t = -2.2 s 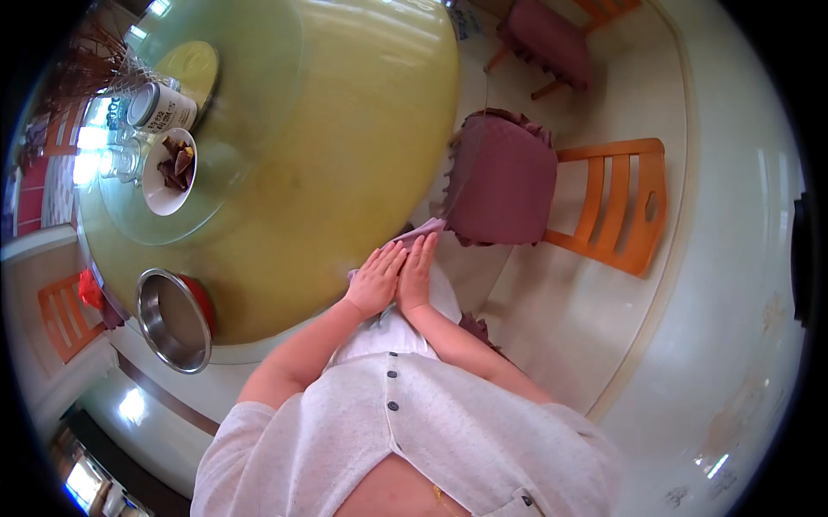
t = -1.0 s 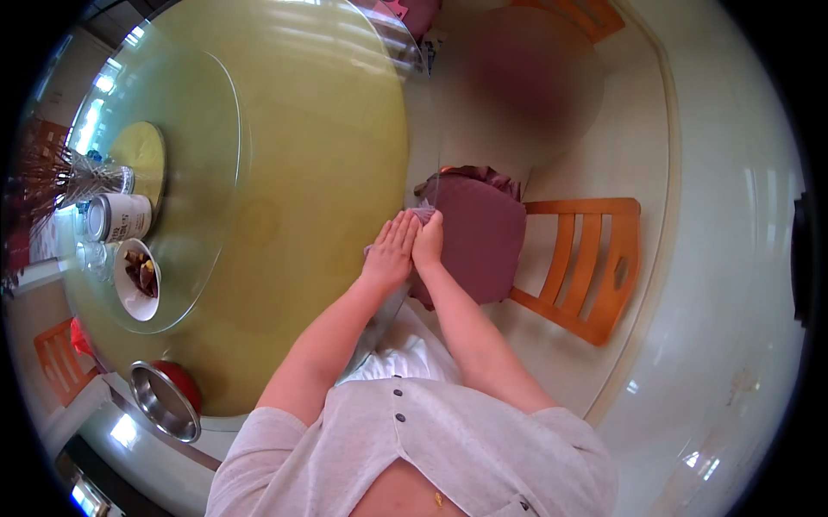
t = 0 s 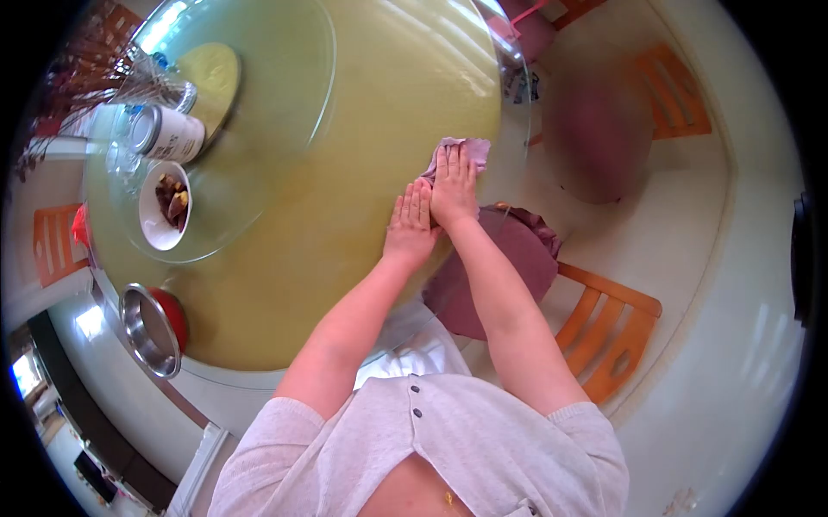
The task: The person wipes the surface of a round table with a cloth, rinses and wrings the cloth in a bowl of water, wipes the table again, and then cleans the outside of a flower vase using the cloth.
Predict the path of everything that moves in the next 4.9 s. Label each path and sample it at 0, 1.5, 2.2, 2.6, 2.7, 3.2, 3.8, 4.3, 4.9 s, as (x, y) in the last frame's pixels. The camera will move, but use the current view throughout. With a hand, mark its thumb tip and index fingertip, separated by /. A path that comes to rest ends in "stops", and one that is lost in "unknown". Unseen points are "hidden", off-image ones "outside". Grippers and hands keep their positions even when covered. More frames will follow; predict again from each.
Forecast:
pink-purple cleaning cloth: hidden (262, 231) (302, 137) (291, 112) (298, 88) (250, 140) (296, 75) (243, 119) (299, 69)
left hand: (441, 227)/(422, 185) (302, 283)/(259, 269) (289, 180)/(253, 161) (270, 197)/(237, 179) unknown

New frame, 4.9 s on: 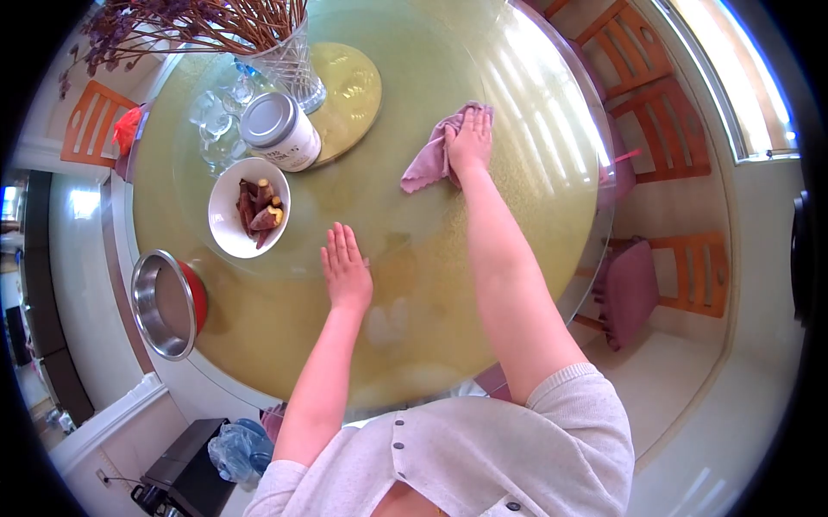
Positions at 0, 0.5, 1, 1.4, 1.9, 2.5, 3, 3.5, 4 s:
pink-purple cleaning cloth: (442, 149) (441, 164) (384, 213) (383, 197) (319, 229) (363, 237) (374, 297) (491, 272) (576, 329)
right hand: (446, 126)/(471, 107) (467, 151)/(487, 148) (381, 204)/(403, 175) (372, 188)/(389, 155) (307, 239)/(310, 203) (344, 243)/(347, 211) (364, 317)/(361, 285) (482, 287)/(493, 260) (582, 332)/(588, 325)

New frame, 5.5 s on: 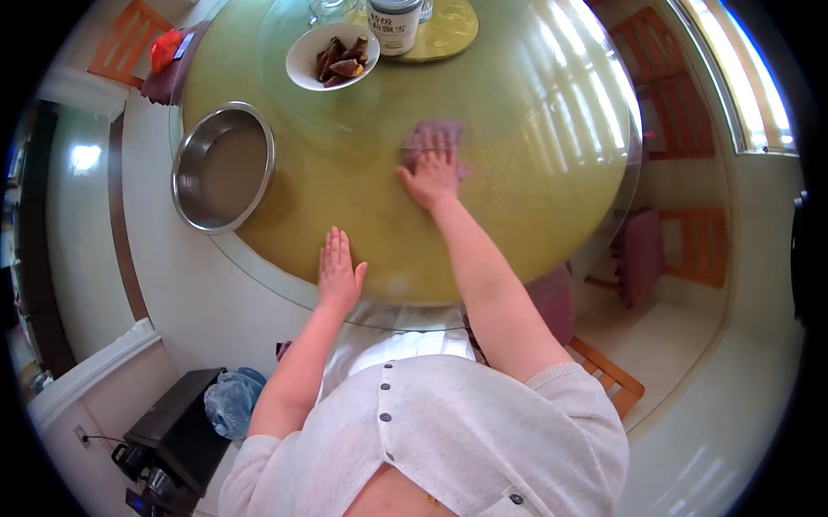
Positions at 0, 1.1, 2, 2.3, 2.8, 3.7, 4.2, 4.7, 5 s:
pink-purple cleaning cloth: (435, 145) (347, 228) (341, 285) (297, 237) (376, 252) (512, 278) (485, 185) (542, 238) (459, 259)
left hand: (363, 264)/(341, 232) (347, 276)/(326, 250) (365, 328)/(346, 296) (319, 276)/(300, 243) (298, 230)/(290, 195) (390, 239)/(386, 195) unknown
right hand: (405, 168)/(424, 136) (346, 274)/(335, 239) (349, 331)/(326, 304) (302, 282)/(283, 252) unknown

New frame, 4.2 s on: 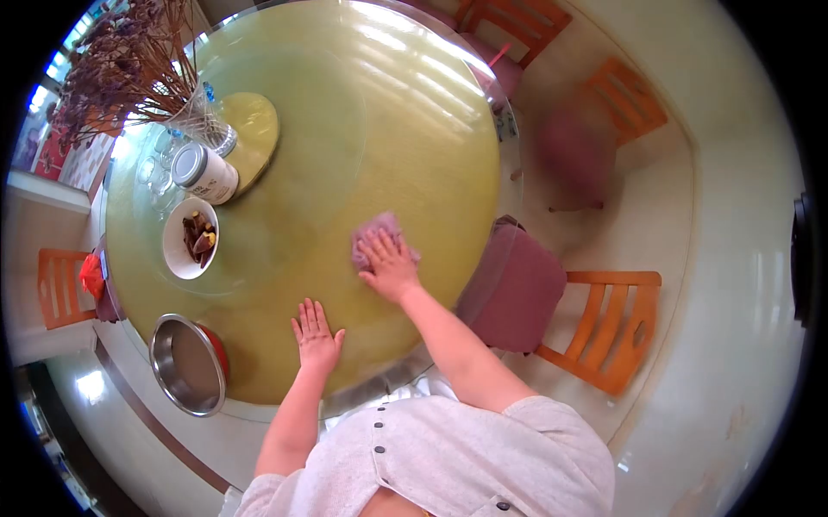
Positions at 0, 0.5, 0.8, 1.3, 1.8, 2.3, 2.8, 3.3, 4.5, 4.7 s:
pink-purple cleaning cloth: (380, 240) (459, 243) (402, 311) (425, 279) (441, 187) (455, 134) (466, 92) (475, 60) (437, 21) (432, 18)
right hand: (362, 276)/(364, 242) (430, 264)/(448, 234) (387, 350)/(389, 314) (400, 306)/(416, 271) (421, 215)/(432, 182) unknown

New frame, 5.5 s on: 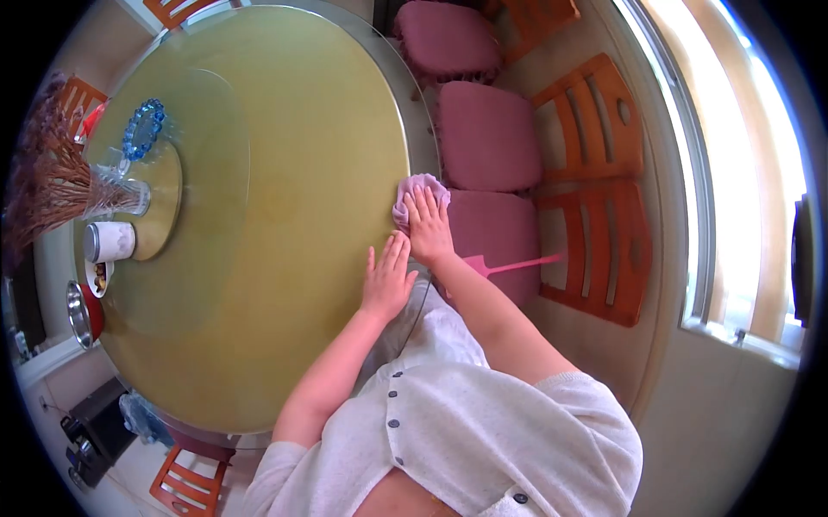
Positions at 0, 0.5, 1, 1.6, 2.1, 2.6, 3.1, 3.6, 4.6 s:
pink-purple cleaning cloth: (420, 199) (408, 110) (422, 150) (377, 70) (334, 19) (369, 79) (269, 72) (305, 181) (297, 38)
left hand: (413, 272)/(405, 239) (421, 159)/(403, 130) (443, 195)/(422, 159) (406, 100)/(374, 77) (368, 34)/(336, 27) (424, 90)/(377, 82) (301, 73)/(268, 84) (353, 160)/(314, 183) (298, 57)/(269, 64)
right hand: (396, 230)/(409, 195) (392, 136)/(399, 106) (410, 183)/(413, 154) (371, 99)/(362, 78) unknown

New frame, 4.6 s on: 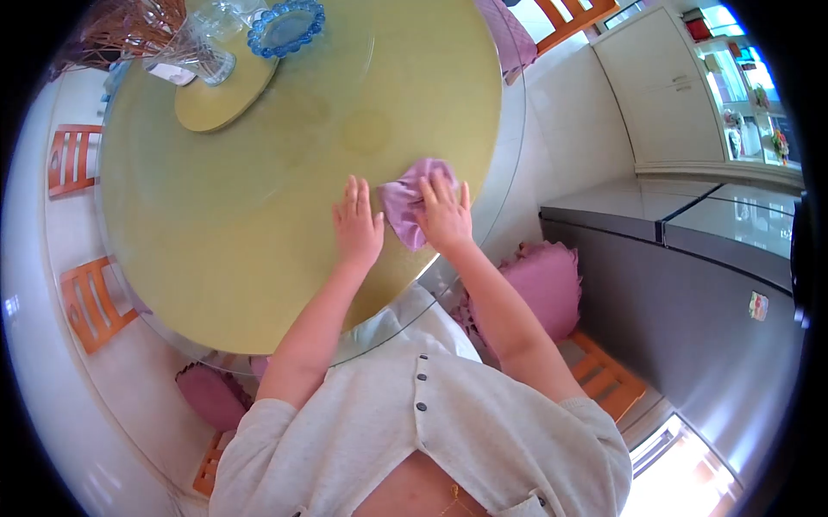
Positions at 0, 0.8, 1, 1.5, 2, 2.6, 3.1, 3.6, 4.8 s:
pink-purple cleaning cloth: (417, 200) (425, 241) (471, 189) (402, 78) (466, 149) (391, 219) (500, 103) (470, 27) outside
left hand: (382, 215)/(365, 183) (358, 223)/(333, 194) (358, 222)/(333, 193) (358, 222)/(332, 193) (355, 221)/(329, 193) (350, 211)/(325, 183) (397, 158)/(370, 132) stops
right hand: (417, 211)/(426, 177) (402, 274)/(402, 241) (440, 209)/(451, 179) (368, 105)/(375, 78) (444, 171)/(447, 140) (381, 262)/(369, 231) (476, 123)/(481, 97) (439, 39)/(449, 20) outside

